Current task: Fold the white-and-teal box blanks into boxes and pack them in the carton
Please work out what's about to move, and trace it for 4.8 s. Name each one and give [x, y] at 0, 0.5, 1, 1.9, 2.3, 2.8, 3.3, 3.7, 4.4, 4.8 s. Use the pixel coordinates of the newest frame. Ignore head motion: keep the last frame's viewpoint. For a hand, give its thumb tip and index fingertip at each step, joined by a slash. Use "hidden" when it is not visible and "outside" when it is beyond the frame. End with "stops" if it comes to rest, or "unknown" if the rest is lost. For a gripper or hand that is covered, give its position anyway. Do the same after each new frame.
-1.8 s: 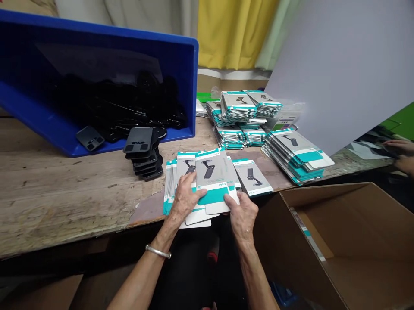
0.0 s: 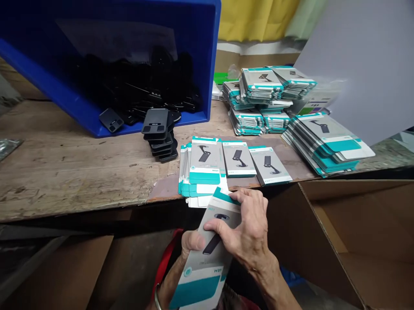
white-and-teal box blank: [207, 251] [233, 263] [232, 259] [223, 253] [219, 261] [217, 260] [217, 256] [216, 257] [216, 253] [216, 246]
right hand: [209, 214]/[229, 199] [237, 220]/[241, 218] [239, 223]/[242, 230] [244, 225]/[235, 224] [247, 230]/[235, 224] [236, 231]/[232, 227] [238, 233]/[232, 228] [235, 236]/[229, 229] [234, 236]/[225, 227] [229, 230]/[227, 223]

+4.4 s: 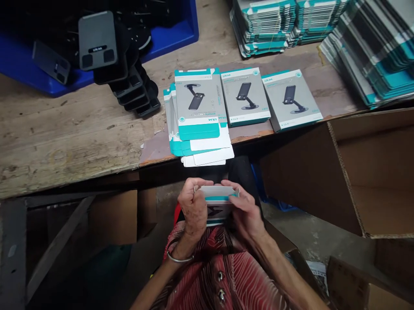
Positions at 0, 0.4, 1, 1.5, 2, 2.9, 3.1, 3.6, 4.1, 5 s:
white-and-teal box blank: [217, 205] [216, 198] [210, 207] [216, 209] [215, 214] [218, 213] [217, 213] [194, 194] [222, 206] [215, 214]
left hand: [201, 187]/[205, 182] [201, 179]/[202, 174] [202, 197]/[208, 183] [208, 201]/[215, 199] [213, 208]/[209, 208] [214, 204]/[212, 210] [214, 223]/[213, 205] [161, 206]/[153, 195] unknown
right hand: [235, 189]/[226, 180] [230, 183]/[228, 177] [227, 191]/[224, 187] [232, 199]/[223, 198] [223, 208]/[224, 205] [227, 192]/[227, 203] [232, 209]/[222, 202] [282, 206]/[289, 179] [266, 197]/[263, 207] [216, 225]/[217, 219]

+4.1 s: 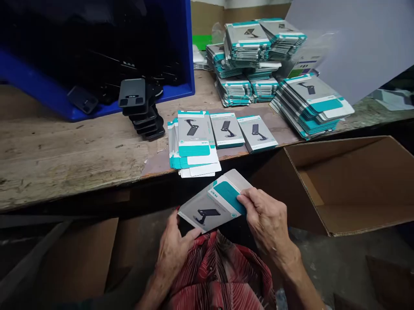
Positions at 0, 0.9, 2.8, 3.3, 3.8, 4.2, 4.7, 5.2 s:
white-and-teal box blank: [213, 204] [207, 219] [201, 226] [197, 225] [193, 225] [206, 220] [205, 216] [202, 221]
black folding phone stand: [134, 94] [134, 94] [134, 94] [129, 101] [202, 162] [213, 207] [208, 217] hidden
right hand: [244, 193]/[243, 202] [208, 228]/[210, 225] [216, 214]/[212, 219] [106, 94]/[127, 83] [178, 131]/[186, 141] [222, 196]/[213, 195] [217, 236]/[205, 213] [213, 205]/[209, 197]

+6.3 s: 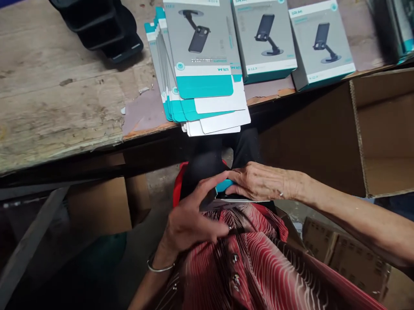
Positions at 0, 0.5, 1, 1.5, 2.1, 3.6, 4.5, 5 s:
white-and-teal box blank: [226, 191] [236, 204] [248, 210] [242, 207] [229, 215] [220, 196] [212, 192] hidden
black folding phone stand: hidden [230, 206] [233, 206] [237, 206] [222, 214] hidden hidden hidden
left hand: [211, 207]/[218, 203] [216, 197]/[222, 203] [237, 203]/[254, 205] [242, 208]/[243, 183] [215, 208]/[211, 203] [209, 182]/[203, 174] [199, 181]/[202, 169] unknown
right hand: [224, 195]/[230, 191] [244, 199]/[248, 205] [259, 200]/[248, 196] [241, 200]/[241, 201] [233, 204]/[236, 211] [231, 181]/[227, 179] unknown

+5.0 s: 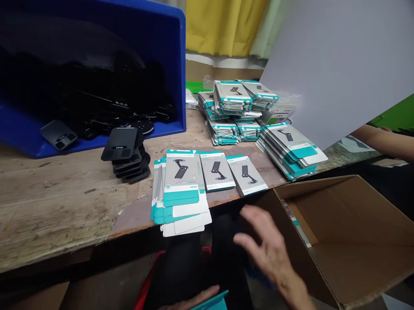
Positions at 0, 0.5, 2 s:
folded white-and-teal box: [247, 175] [264, 186] outside
right hand: [232, 236]/[236, 215] [261, 206]/[265, 178] outside/[207, 304]

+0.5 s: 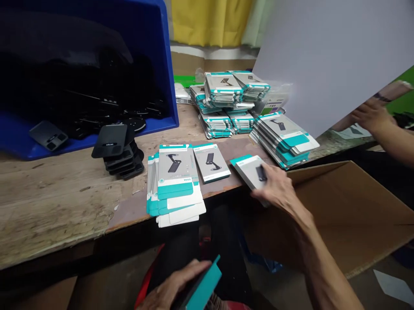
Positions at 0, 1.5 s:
folded white-and-teal box: [256, 176] outside
right hand: [253, 195]/[257, 168] [193, 300]/[202, 287]

